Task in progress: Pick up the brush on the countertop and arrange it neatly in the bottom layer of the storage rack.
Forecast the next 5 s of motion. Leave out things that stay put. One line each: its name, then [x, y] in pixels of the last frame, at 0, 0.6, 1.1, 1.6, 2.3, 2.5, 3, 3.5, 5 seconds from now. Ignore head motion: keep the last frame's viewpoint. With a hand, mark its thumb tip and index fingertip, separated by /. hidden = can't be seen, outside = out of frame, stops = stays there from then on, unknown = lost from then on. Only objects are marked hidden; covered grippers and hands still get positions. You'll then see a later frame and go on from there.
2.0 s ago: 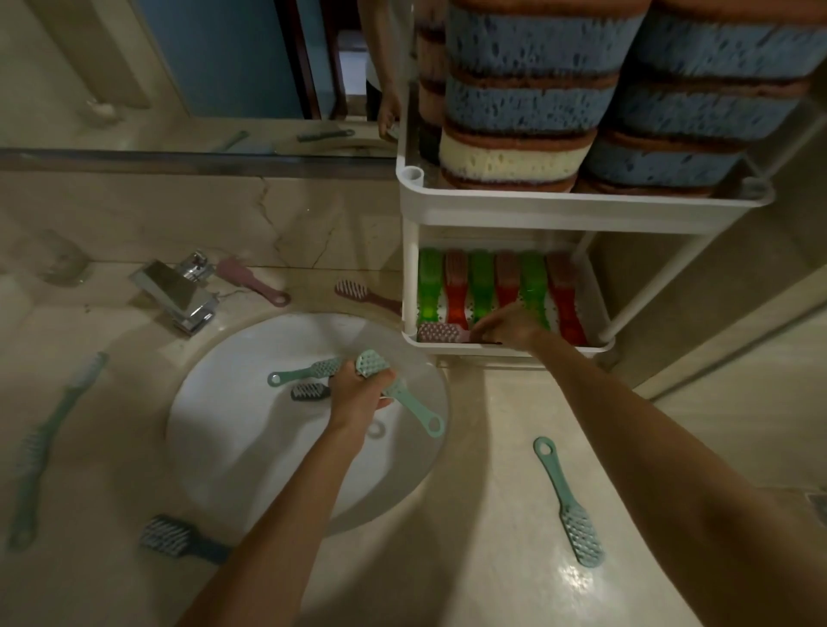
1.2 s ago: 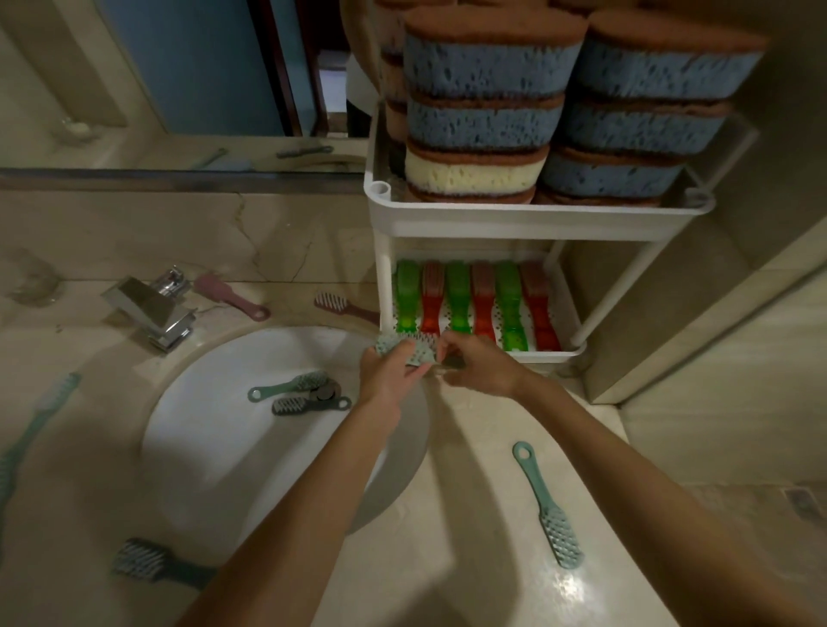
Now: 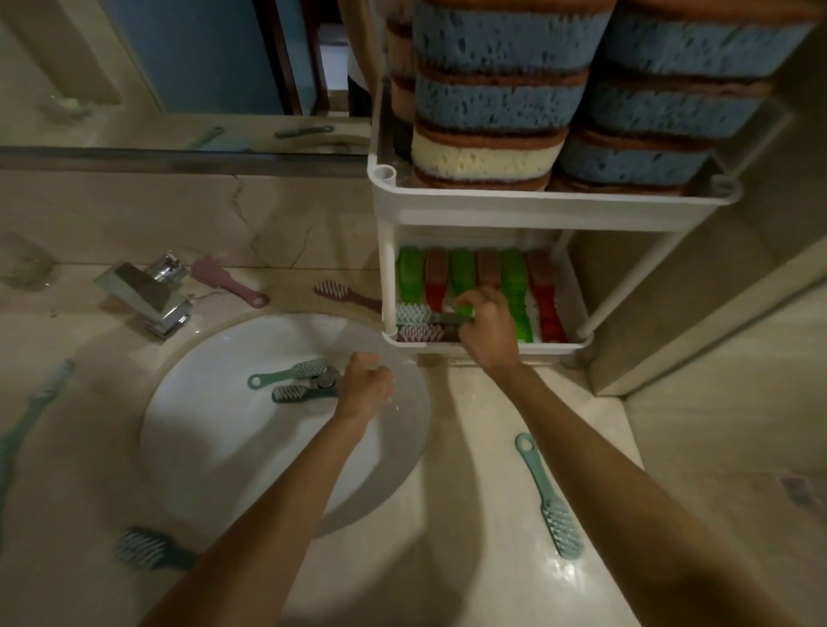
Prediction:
mint green scrub brush: [549, 496] [535, 504] [356, 452] [248, 481] [288, 460] [343, 416] [483, 310] [435, 289] [427, 295]
dark blue scrub brush: [171, 555] [171, 555] [171, 555] [171, 555] [184, 502] [248, 432] [392, 355] [395, 344] [479, 330]
left hand: [383, 371]/[380, 358] [423, 446]/[428, 447] [340, 477]/[338, 474] [148, 487]/[101, 510] [198, 509]/[181, 493] [262, 441]/[253, 433] [399, 363]/[393, 359] [396, 355]/[389, 355] [424, 350]/[425, 332]
right hand: [476, 324]/[458, 305] [532, 473]/[540, 471] [374, 437]/[381, 420] [266, 480]/[268, 469] [305, 464]/[304, 439] [355, 427]/[361, 405] [493, 316]/[490, 282] [443, 292]/[423, 274] [467, 323]/[454, 319]

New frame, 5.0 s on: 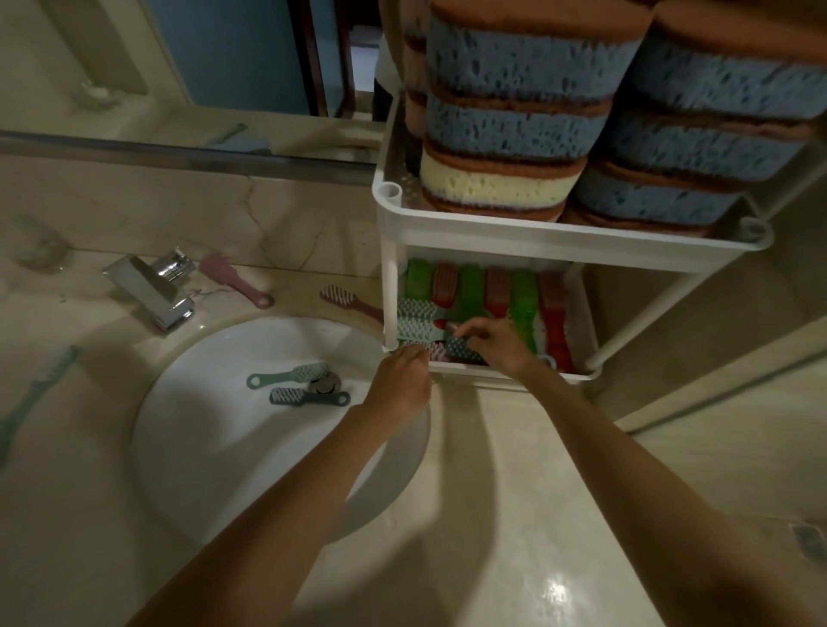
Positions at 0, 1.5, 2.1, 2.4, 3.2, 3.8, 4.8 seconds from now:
mint green scrub brush: [5, 440] [5, 440] outside [40, 440] [182, 421] [434, 390] [484, 340]
mint green scrub brush: [44, 383] [44, 383] [44, 383] [44, 383] [81, 395] [322, 406] [415, 351]
left hand: [422, 367]/[425, 348] [5, 515]/outside outside [10, 459]/outside [43, 422]/[63, 408] [296, 426]/[294, 442] [409, 368]/[412, 364]
right hand: [469, 342]/[456, 337] [103, 492]/[105, 498] [10, 485]/[24, 491] [22, 441]/[4, 444] [160, 423]/[165, 408] [426, 403]/[434, 388] [492, 322]/[490, 319]

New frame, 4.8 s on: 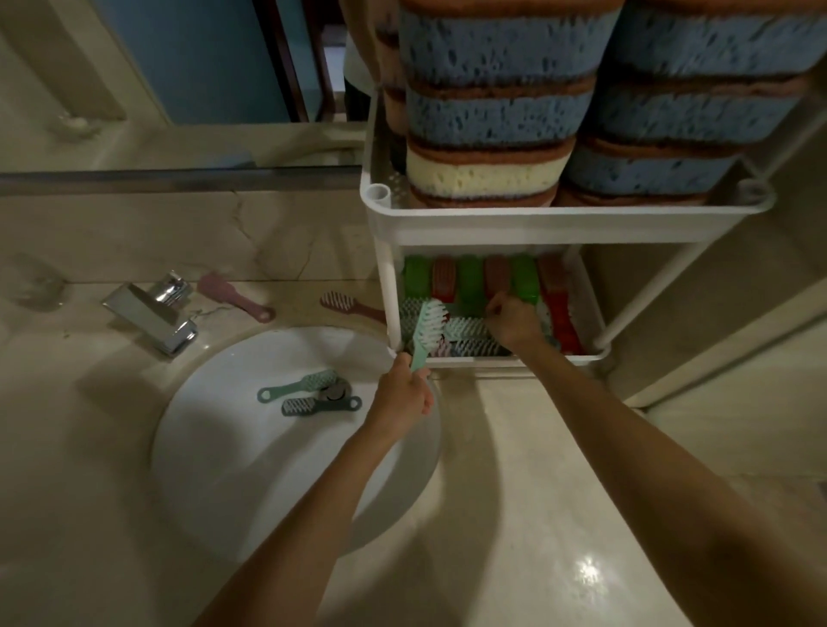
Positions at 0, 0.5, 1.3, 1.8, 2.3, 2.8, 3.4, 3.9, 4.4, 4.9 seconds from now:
mint green scrub brush: [421, 349] [462, 335] [478, 311] stops
mint green scrub brush: [297, 387] [297, 387] [297, 387] [297, 387] [297, 387] [304, 388] [282, 381] [320, 397] [448, 340] [436, 324]
dark blue scrub brush: [320, 405] [320, 405] [320, 405] [320, 405] [320, 405] [318, 408] [321, 416] [397, 415] [539, 315] [527, 302]
left hand: [417, 366]/[420, 362] [466, 357]/[470, 357] [449, 365]/[448, 343] [392, 382]/[403, 361] [267, 406]/[273, 397] [286, 390]/[290, 380] [269, 385]/[268, 381] [299, 409]/[304, 407] [437, 369]/[434, 330] [429, 336]/[436, 324]
right hand: [495, 312]/[493, 308] [457, 318]/[470, 315] [467, 304]/[460, 298] [450, 362]/[443, 349] [334, 418]/[335, 403] [323, 405]/[323, 389] [320, 419]/[334, 413] [413, 433]/[416, 415] [557, 336]/[558, 322] [542, 306]/[543, 286]

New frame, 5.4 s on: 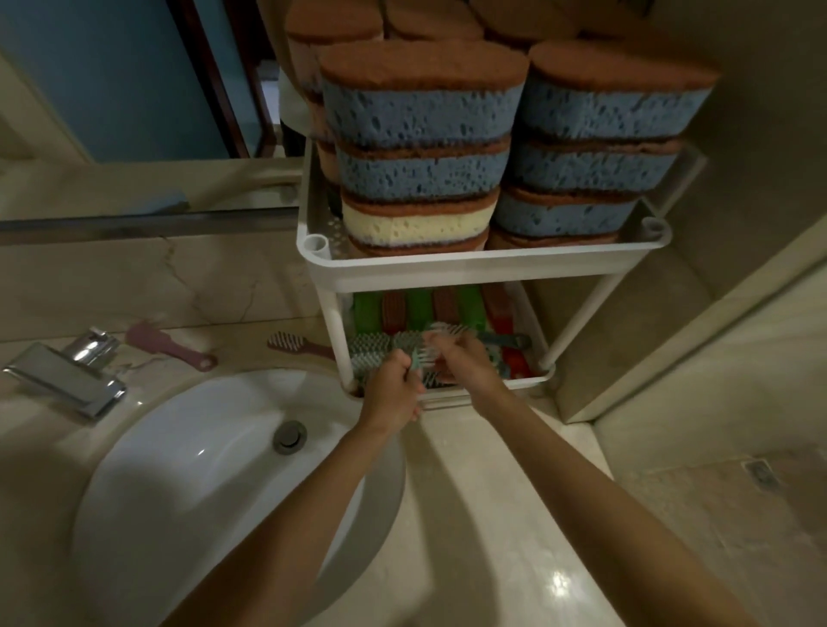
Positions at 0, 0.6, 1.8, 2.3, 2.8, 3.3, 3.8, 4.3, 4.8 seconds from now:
mint green scrub brush: [415, 361] [428, 343] [422, 339] [422, 339] [422, 339] [422, 339] [422, 339] [422, 339] hidden
pink scrub brush: [169, 346] [169, 346] [169, 346] [169, 346] [166, 345] [170, 344] [189, 346] [270, 437] [418, 369]
pink scrub brush: [305, 345] [305, 345] [305, 345] [305, 345] [305, 345] [305, 347] [278, 354] [343, 438] [474, 374]
left hand: [413, 363]/[414, 373] [413, 378]/[413, 348] [399, 387]/[407, 346] [247, 436]/[264, 427] [206, 369]/[207, 359] [193, 347]/[142, 348] [200, 374]/[186, 360] [243, 464]/[242, 468] [417, 397]/[404, 400]
right hand: [423, 337]/[429, 351] [464, 347]/[457, 317] [486, 358]/[469, 329] [296, 454]/[290, 448] [293, 361]/[307, 340] [304, 354]/[312, 332] [285, 356]/[291, 344] [338, 446]/[346, 439] [476, 376]/[477, 375]

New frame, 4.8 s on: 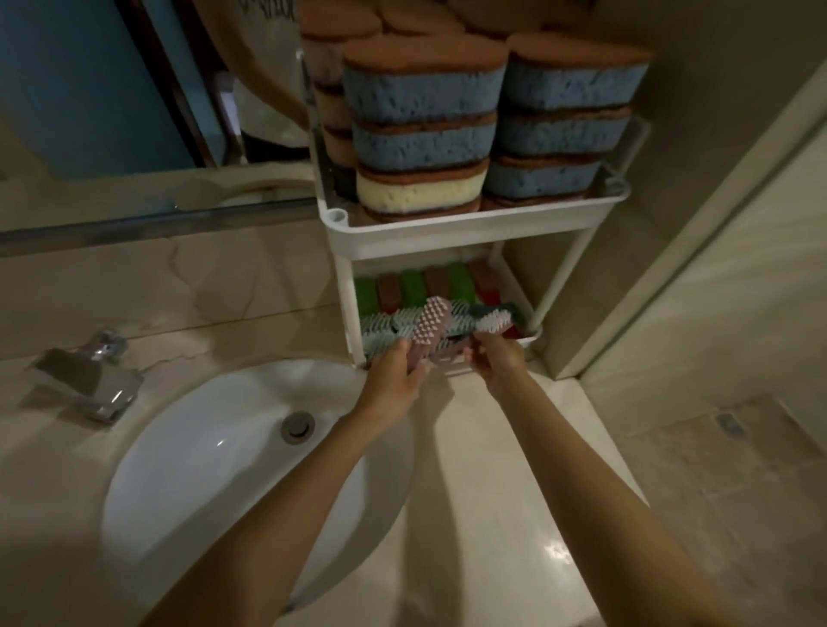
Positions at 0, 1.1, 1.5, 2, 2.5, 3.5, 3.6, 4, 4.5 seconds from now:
pink scrub brush: [424, 335] [423, 299] [432, 292] [439, 276] [454, 290] [493, 299] [493, 298] [488, 300] [484, 300]
pink scrub brush: [473, 336] [477, 302] [480, 301] [488, 295] [488, 303] [504, 314] [503, 313] [487, 317] [482, 319]
left hand: [427, 359]/[416, 361] [419, 312]/[409, 316] [432, 301]/[424, 306] [447, 275]/[437, 291] [454, 302]/[444, 308] [483, 312]/[487, 302] [478, 318]/[481, 307] [459, 318]/[464, 308] [449, 316]/[461, 296]
right hand: [474, 339]/[476, 335] [489, 299]/[478, 304] [499, 306]/[487, 310] [489, 300]/[490, 303] [501, 309]/[494, 311] [512, 331]/[509, 333] [514, 330]/[511, 330] [512, 324]/[506, 322] [507, 322]/[507, 317]

